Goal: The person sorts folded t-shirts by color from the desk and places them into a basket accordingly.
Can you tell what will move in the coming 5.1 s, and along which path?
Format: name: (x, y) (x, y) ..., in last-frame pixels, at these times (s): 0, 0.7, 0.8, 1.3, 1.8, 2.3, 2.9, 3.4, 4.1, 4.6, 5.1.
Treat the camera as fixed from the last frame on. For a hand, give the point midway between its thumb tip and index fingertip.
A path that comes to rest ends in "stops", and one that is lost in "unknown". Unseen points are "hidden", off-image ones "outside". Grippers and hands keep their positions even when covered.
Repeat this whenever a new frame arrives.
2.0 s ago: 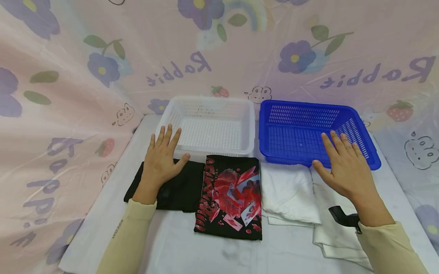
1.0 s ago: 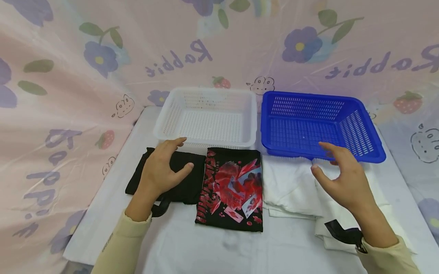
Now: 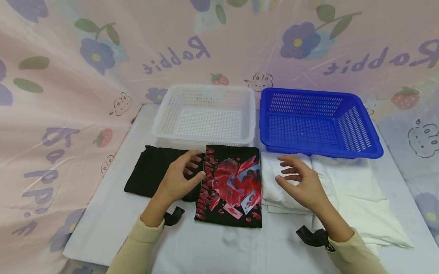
left hand: (205, 163) (210, 169) (210, 169) (212, 168) (215, 170) (217, 169) (217, 168) (220, 170) (218, 171) (214, 170) (210, 166)
right hand: (280, 169) (258, 175) (257, 175) (254, 174) (251, 175) (251, 173) (249, 171) (248, 171) (249, 172) (251, 174) (250, 170)

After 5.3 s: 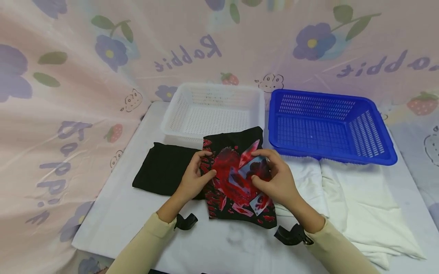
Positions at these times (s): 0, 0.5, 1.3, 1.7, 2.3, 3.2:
black t-shirt with red print: (238, 177) (236, 172) (227, 169) (226, 165) (224, 156) (208, 97)
left hand: (215, 162) (204, 149) (218, 123) (214, 121) (213, 117) (193, 42)
right hand: (255, 168) (246, 162) (233, 154) (235, 151) (243, 147) (251, 117)

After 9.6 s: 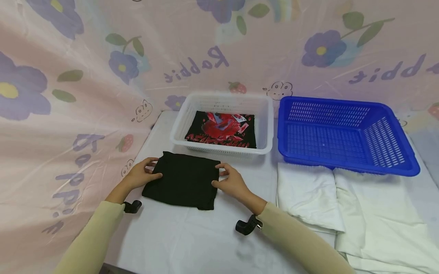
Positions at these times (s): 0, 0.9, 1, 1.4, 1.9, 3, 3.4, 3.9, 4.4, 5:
plain black t-shirt: (182, 180) (182, 180) (182, 180) (183, 180) (182, 180) (179, 180) (177, 178) (180, 169) (188, 153) (199, 133)
left hand: (161, 167) (161, 168) (161, 168) (162, 167) (164, 165) (161, 166) (159, 163) (159, 153) (164, 137) (174, 117)
right hand: (215, 176) (209, 176) (209, 176) (208, 175) (206, 175) (204, 174) (205, 173) (208, 162) (217, 144) (230, 121)

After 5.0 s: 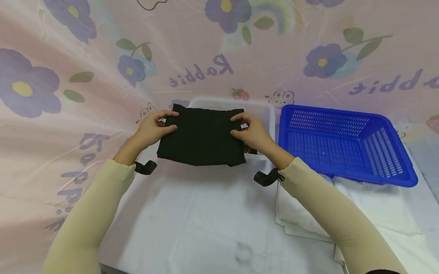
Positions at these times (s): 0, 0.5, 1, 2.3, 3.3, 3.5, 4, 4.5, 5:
plain black t-shirt: (203, 136) (215, 125) (219, 125) (220, 132) stops
left hand: (178, 120) (192, 108) (199, 109) (202, 118) (203, 122) (203, 123) (202, 118) (203, 117) (223, 139)
right hand: (233, 126) (244, 114) (246, 114) (244, 124) (247, 127) (246, 128) (245, 124) (253, 122) (275, 139)

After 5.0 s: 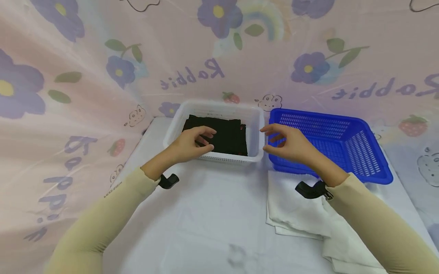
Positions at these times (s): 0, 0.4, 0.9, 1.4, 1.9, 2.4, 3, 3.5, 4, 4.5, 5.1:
left hand: (216, 141) (234, 161) (254, 181) (265, 188) (274, 192) (279, 194) (280, 195) (279, 194) (283, 194) (283, 197) (278, 199)
right hand: (265, 141) (290, 158) (313, 182) (318, 191) (319, 196) (313, 198) (311, 198) stops

